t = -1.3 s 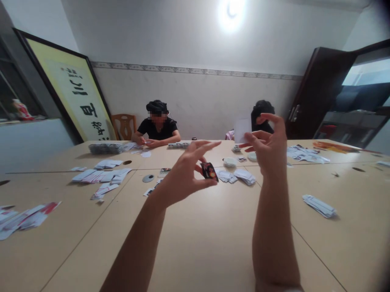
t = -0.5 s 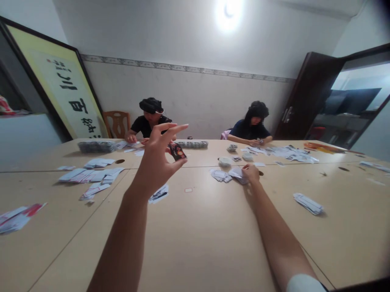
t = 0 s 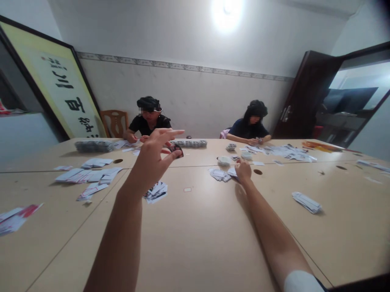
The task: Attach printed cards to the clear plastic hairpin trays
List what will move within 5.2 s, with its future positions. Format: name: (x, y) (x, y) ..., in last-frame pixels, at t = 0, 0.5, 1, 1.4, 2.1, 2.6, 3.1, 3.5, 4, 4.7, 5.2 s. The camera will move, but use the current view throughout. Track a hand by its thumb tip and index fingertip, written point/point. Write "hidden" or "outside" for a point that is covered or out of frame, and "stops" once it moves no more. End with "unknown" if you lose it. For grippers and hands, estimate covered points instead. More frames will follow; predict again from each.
black printed card: (176, 150) (154, 145) (153, 149) (167, 152) (198, 174) (198, 176) (198, 175) (207, 171) hidden hidden hidden
clear plastic hairpin tray: (224, 160) (220, 161) (218, 161) (188, 189) (195, 184) (195, 184) (195, 184) (195, 184) (195, 181) (200, 179) (201, 178)
left hand: (182, 151)/(185, 132) (162, 149)/(156, 123) (160, 152)/(157, 126) (170, 157)/(171, 135) (197, 174)/(193, 167) (197, 172)/(196, 171) unknown
right hand: (234, 164)/(237, 161) (225, 165)/(228, 161) (221, 163)/(222, 158) (192, 191)/(194, 189) (202, 172)/(203, 169) (200, 174)/(199, 173) (201, 173)/(200, 171) (207, 171)/(208, 170) (209, 171)/(214, 164) (203, 173)/(213, 164) (202, 173)/(211, 166)

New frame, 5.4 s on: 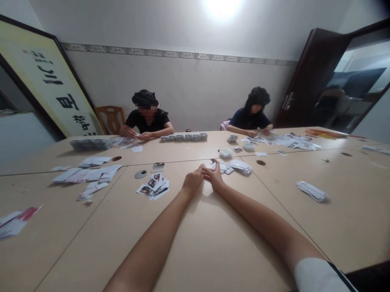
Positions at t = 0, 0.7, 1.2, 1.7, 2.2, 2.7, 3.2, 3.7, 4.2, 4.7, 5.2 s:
black printed card: hidden hidden hidden hidden hidden hidden hidden (208, 146) (215, 130) (206, 135) (206, 143)
clear plastic hairpin tray: (202, 173) (202, 171) (205, 171) (202, 171) (203, 172) (199, 173) (195, 167) (181, 129) (185, 131) (196, 139) hidden
left hand: (203, 173)/(203, 166) (203, 171)/(204, 165) (193, 164)/(192, 163) (199, 166)/(198, 166) (200, 171)/(196, 161) (198, 168)/(197, 166) (194, 164)/(192, 163) (182, 127)/(170, 122) (194, 132)/(180, 125) (197, 136)/(192, 126) (199, 138)/(189, 129)
right hand: (203, 167)/(211, 159) (204, 167)/(212, 159) (208, 165)/(213, 158) (209, 162)/(207, 161) (205, 168)/(212, 156) (203, 170)/(211, 157) (212, 163)/(217, 156) (207, 145)/(204, 144) (211, 128)/(211, 129) (200, 133)/(198, 132) (203, 135)/(204, 138)

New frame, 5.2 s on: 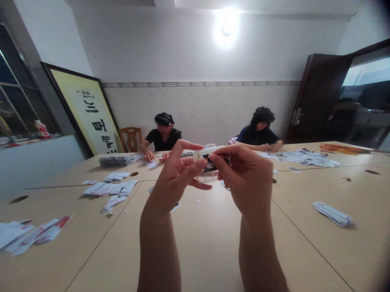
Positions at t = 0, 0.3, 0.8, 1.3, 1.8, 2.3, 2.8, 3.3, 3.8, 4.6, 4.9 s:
left hand: (208, 160)/(201, 152) (203, 155)/(200, 152) (201, 155)/(199, 151) (203, 153)/(203, 151) (198, 148)/(205, 151) (199, 150)/(206, 151) (201, 152)/(207, 150) (204, 152)/(205, 154) stops

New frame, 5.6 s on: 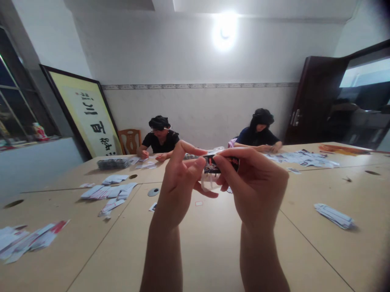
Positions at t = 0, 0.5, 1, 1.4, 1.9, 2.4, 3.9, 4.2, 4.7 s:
black printed card: (216, 165) (216, 165) (215, 161) (216, 160) (216, 159) (216, 159) (210, 157) stops
clear plastic hairpin tray: (213, 171) (213, 171) (211, 169) (211, 168) (212, 166) (213, 166) (209, 163) (209, 163) (207, 160)
left hand: (206, 157)/(202, 157) (210, 156)/(202, 158) (208, 154)/(203, 157) (209, 154)/(202, 157) (211, 153)/(204, 155) (212, 152)/(204, 157) (205, 152)/(198, 154) (205, 152)/(200, 154) (200, 151)/(193, 153)
right hand: (217, 159)/(218, 159) (217, 159)/(217, 160) (214, 155)/(215, 157) (212, 154)/(215, 154) (212, 153)/(215, 152) (212, 152)/(226, 154) (215, 156)/(215, 149) (214, 155)/(215, 148) (211, 156)/(219, 154)

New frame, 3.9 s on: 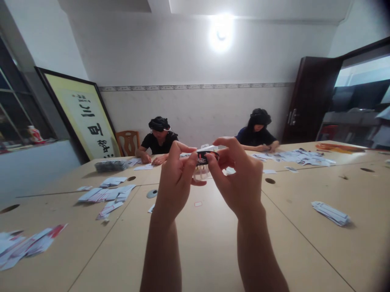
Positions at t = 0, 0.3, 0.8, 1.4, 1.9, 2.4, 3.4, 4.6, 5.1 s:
black printed card: (206, 158) (206, 158) (205, 155) (207, 155) (207, 156) (208, 157) (208, 158) (201, 157) (196, 153)
left hand: (201, 153)/(194, 155) (201, 153)/(196, 155) (196, 152)/(189, 154) (198, 153)/(190, 155) (198, 153)/(190, 156) (198, 154)/(191, 157) (199, 154)/(191, 157) (199, 153)/(186, 153) (202, 155)/(182, 151)
right hand: (211, 157)/(211, 150) (210, 155)/(211, 149) (207, 157)/(215, 155) (216, 150)/(220, 156) (218, 150)/(221, 158) (219, 151)/(222, 157) (220, 150)/(224, 159) (213, 146)/(217, 151) (209, 157)/(209, 144)

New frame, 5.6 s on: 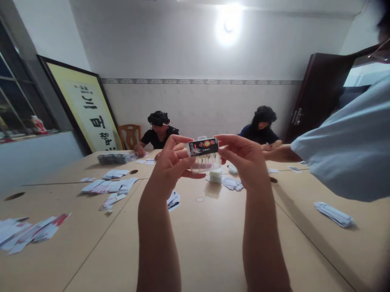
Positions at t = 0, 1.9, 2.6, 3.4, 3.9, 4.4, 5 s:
black printed card: (204, 147) (171, 178) stops
clear plastic hairpin tray: (205, 156) (171, 180) stops
left hand: (201, 157)/(191, 145) (172, 174)/(167, 173) (176, 181)/(172, 179) (168, 173)/(163, 173) (168, 175)/(171, 169) (198, 172)/(193, 168) (214, 177)/(203, 169)
right hand: (218, 152)/(215, 139) (210, 155)/(209, 142) (215, 152)/(214, 141) (217, 162)/(220, 160) (216, 171)/(219, 170) unknown

